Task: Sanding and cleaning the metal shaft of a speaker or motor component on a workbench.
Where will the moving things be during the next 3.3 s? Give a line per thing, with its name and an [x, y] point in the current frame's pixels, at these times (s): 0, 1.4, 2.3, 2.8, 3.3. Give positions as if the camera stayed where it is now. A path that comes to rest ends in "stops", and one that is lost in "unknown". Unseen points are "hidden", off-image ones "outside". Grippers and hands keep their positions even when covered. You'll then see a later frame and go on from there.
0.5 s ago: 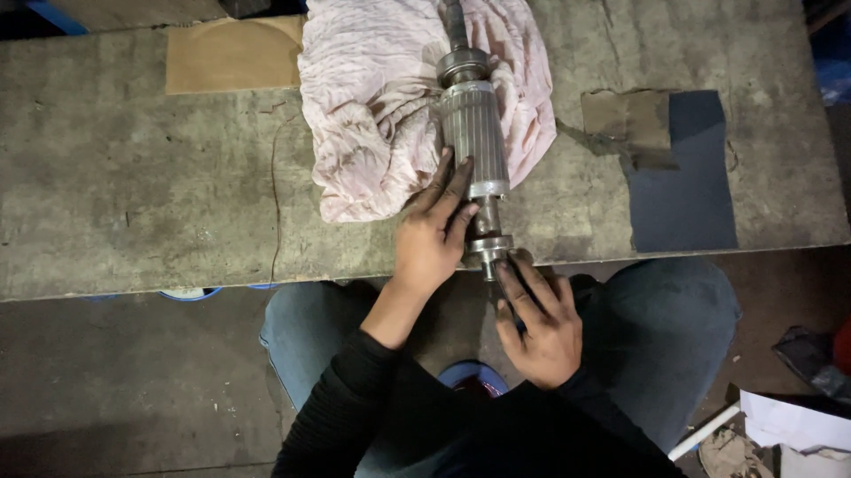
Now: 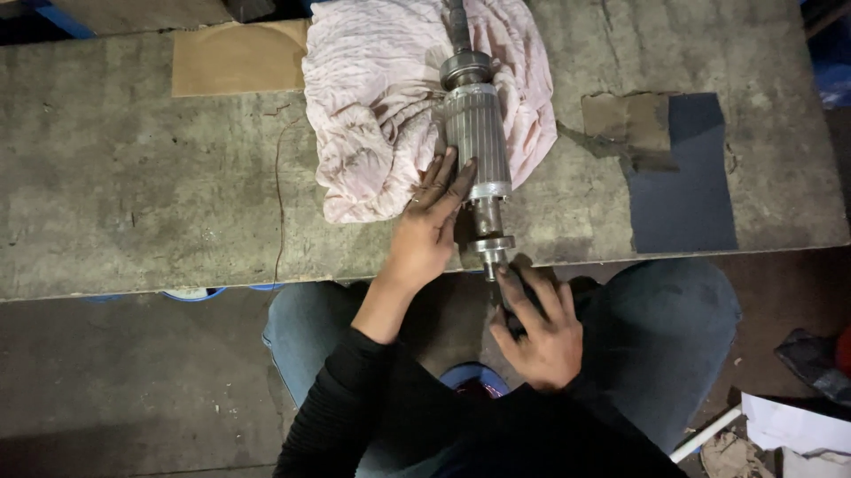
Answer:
small dark sandpaper piece: [501, 295] [501, 292] [514, 283] [501, 292] [510, 281]

